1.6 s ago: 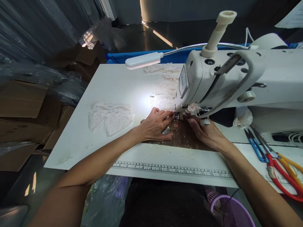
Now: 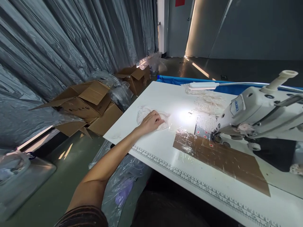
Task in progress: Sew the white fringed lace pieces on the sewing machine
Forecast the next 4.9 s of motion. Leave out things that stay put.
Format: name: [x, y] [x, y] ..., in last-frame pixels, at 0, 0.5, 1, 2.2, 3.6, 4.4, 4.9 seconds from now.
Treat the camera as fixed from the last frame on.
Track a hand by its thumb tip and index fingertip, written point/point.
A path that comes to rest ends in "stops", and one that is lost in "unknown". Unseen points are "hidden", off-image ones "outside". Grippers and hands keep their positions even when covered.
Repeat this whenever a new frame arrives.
white fringed lace piece: [159, 120] [196, 144] [231, 183] [212, 149] [199, 148] stops
left hand: [164, 122]/[159, 125] [189, 130]/[191, 138] [259, 200]/[243, 186] [211, 149]/[208, 137] [200, 144]/[196, 131] [199, 144]/[197, 133] [202, 138]/[200, 130]

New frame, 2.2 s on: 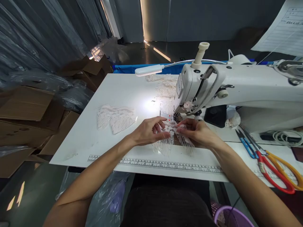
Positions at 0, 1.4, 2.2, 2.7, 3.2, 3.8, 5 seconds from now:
white fringed lace piece: [172, 133] [165, 135] [164, 135] [163, 135] [165, 136] [167, 130] [169, 129]
left hand: [170, 135]/[169, 122] [164, 131]/[160, 119] [163, 131]/[161, 121] [164, 125]/[162, 117] [168, 134]/[171, 127] [172, 130]/[174, 122] [173, 130]/[173, 124]
right hand: [176, 129]/[177, 128] [178, 132]/[170, 124] [180, 139]/[171, 134] [180, 138]/[171, 135] [181, 138]/[171, 135] [181, 134]/[172, 130] [181, 130]/[173, 124]

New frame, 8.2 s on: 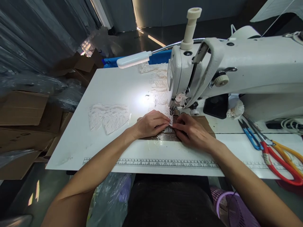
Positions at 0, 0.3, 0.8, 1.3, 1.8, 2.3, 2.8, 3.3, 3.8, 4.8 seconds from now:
white fringed lace piece: [160, 86] [160, 86] [160, 86] [160, 86] [160, 86] [160, 86] [160, 86] [160, 86] [161, 79] [158, 76]
white fringed lace piece: [165, 116] [165, 113] [165, 114] [162, 111] [159, 107] [158, 103] [158, 102] [158, 100] [157, 103] [157, 103]
left hand: [168, 126]/[170, 126] [169, 128]/[170, 127] [168, 129]/[168, 130] [167, 134]/[168, 129] [167, 132]/[169, 123] [167, 128]/[170, 119] [168, 128]/[171, 115] [168, 124]/[171, 111] [167, 93]/[167, 87] [118, 121]/[117, 127]
right hand: [177, 132]/[168, 129] [180, 128]/[170, 122] [178, 125]/[170, 119] [178, 126]/[170, 122] [178, 124]/[170, 118] [178, 123]/[171, 117] [185, 112]/[180, 117] [184, 120]/[181, 115] [183, 123]/[179, 115] unknown

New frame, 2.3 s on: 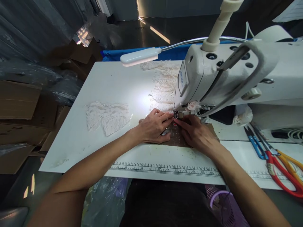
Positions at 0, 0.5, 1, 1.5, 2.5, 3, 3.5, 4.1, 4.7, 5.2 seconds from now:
white fringed lace piece: [165, 84] [165, 84] [165, 84] [166, 79] [164, 76] stops
white fringed lace piece: hidden hidden hidden hidden [112, 123] [157, 144] [166, 142] [155, 148] [170, 142] [180, 138]
left hand: [170, 133]/[174, 122] [172, 132]/[175, 118] [172, 128]/[175, 114] [171, 93]/[171, 87] [118, 122]/[117, 128] [170, 151]/[169, 151] [161, 128]/[162, 123] [145, 131]/[140, 134] [128, 117]/[125, 121] [167, 142]/[174, 141]
right hand: [183, 128]/[175, 121] [192, 117]/[185, 121] [189, 125]/[185, 119] [187, 128]/[183, 118] unknown

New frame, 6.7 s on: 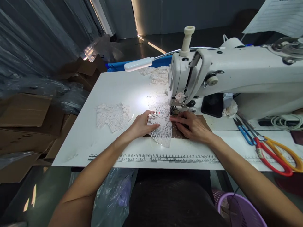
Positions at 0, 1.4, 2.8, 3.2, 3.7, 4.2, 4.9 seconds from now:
left hand: [161, 125]/[155, 114] [162, 110]/[161, 109] [161, 139]/[160, 140] [162, 141]/[162, 141] [161, 139]/[162, 139] [168, 129]/[170, 122] [168, 123]/[171, 116]
right hand: [177, 125]/[170, 120] [179, 132]/[169, 130] [178, 123]/[170, 117] [177, 124]/[169, 117] [178, 134]/[168, 130] [178, 133]/[167, 129] [178, 128]/[169, 123]

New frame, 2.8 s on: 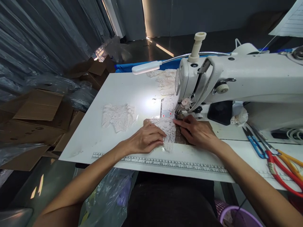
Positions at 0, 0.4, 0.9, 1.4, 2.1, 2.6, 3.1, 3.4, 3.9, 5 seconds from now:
white fringed lace piece: [165, 132] [165, 133] [166, 132] [166, 134] [168, 129] [169, 129] [170, 127] [170, 126] [171, 122] [169, 119]
left hand: [164, 143]/[162, 144] [165, 145]/[165, 145] [164, 143]/[165, 143] [172, 133]/[174, 126] [172, 127]/[176, 120] [173, 127]/[175, 118] [173, 128]/[175, 123] [174, 127]/[175, 120] [174, 124]/[175, 116] [172, 126]/[170, 129]
right hand: [182, 128]/[174, 121] [182, 128]/[174, 121] [182, 139]/[172, 134] [182, 139]/[171, 133] [182, 132]/[173, 127] [183, 133]/[174, 128] [182, 131]/[175, 126] [182, 128]/[175, 122] [182, 129]/[175, 124] [176, 134]/[176, 130]

